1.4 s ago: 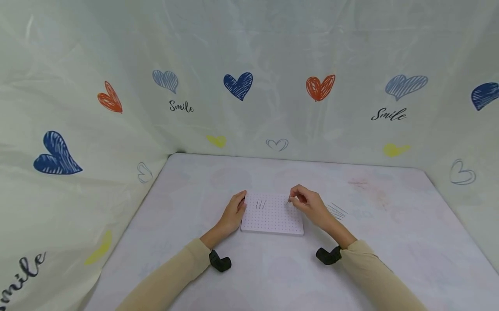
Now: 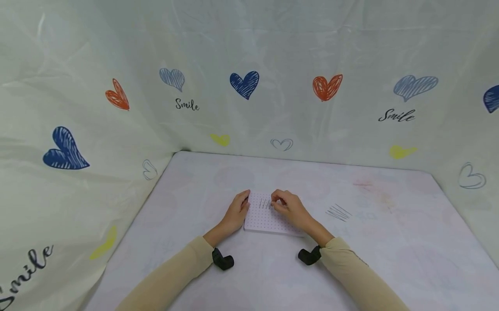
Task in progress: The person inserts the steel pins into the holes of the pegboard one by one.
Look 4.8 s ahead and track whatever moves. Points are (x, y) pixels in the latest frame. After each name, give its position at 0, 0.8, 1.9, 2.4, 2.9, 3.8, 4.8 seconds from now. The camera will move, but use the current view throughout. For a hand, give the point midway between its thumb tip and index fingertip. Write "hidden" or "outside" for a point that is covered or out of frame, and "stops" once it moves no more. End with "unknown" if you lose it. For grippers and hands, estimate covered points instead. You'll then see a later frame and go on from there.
right hand: (269, 204) (272, 204) (307, 198) (321, 202) (330, 210) (333, 217) (333, 218)

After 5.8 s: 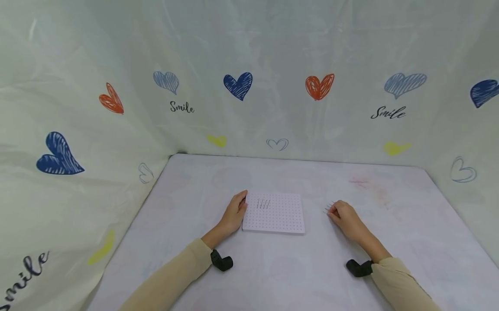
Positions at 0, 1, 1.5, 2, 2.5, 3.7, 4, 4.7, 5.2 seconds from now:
steel pin: hidden (332, 206) (329, 208) (323, 207) (304, 206) (274, 203) stops
right hand: (330, 217) (332, 209) (330, 212) (324, 208) (305, 205) (274, 202) (271, 203) (269, 205) (280, 202)

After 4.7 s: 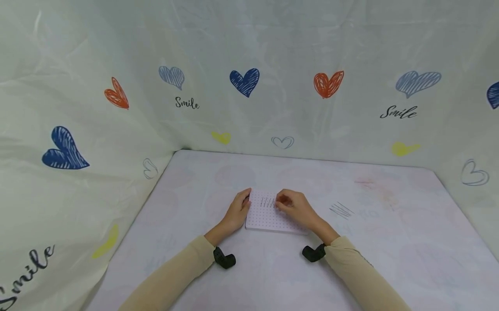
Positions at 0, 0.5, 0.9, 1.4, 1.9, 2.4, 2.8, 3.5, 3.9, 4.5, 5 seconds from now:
right hand: (274, 204) (285, 201) (300, 202) (323, 205) (336, 212) (337, 214) (335, 214) (335, 215) (335, 215) (337, 206) (334, 203)

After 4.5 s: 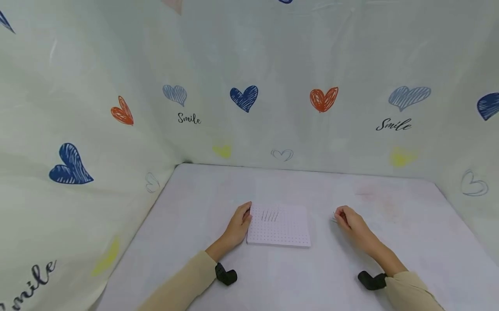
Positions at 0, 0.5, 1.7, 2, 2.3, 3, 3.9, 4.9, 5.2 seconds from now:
steel pin: (336, 214) (335, 214) (306, 211) (299, 209) (291, 211) (282, 214) stops
right hand: (338, 217) (334, 213) (305, 209) (299, 209) (292, 210) (282, 214) (280, 217) (309, 214) (319, 215)

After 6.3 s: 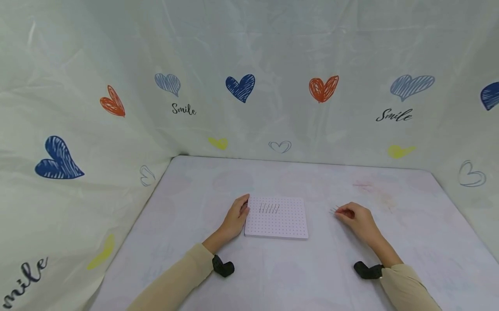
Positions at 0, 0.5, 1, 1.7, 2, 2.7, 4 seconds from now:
steel pin: hidden hidden hidden hidden (339, 209) (338, 206) (298, 204)
right hand: (337, 216) (337, 217) (338, 218) (337, 217) (339, 212) (338, 206) (298, 205)

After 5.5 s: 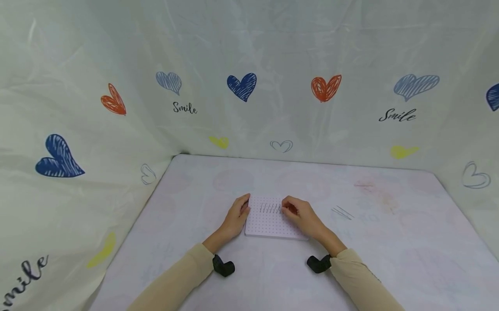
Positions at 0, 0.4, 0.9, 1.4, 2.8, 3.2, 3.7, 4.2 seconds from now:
right hand: (279, 211) (287, 209) (308, 206) (333, 207) (340, 216) (339, 217) (339, 217) (341, 208)

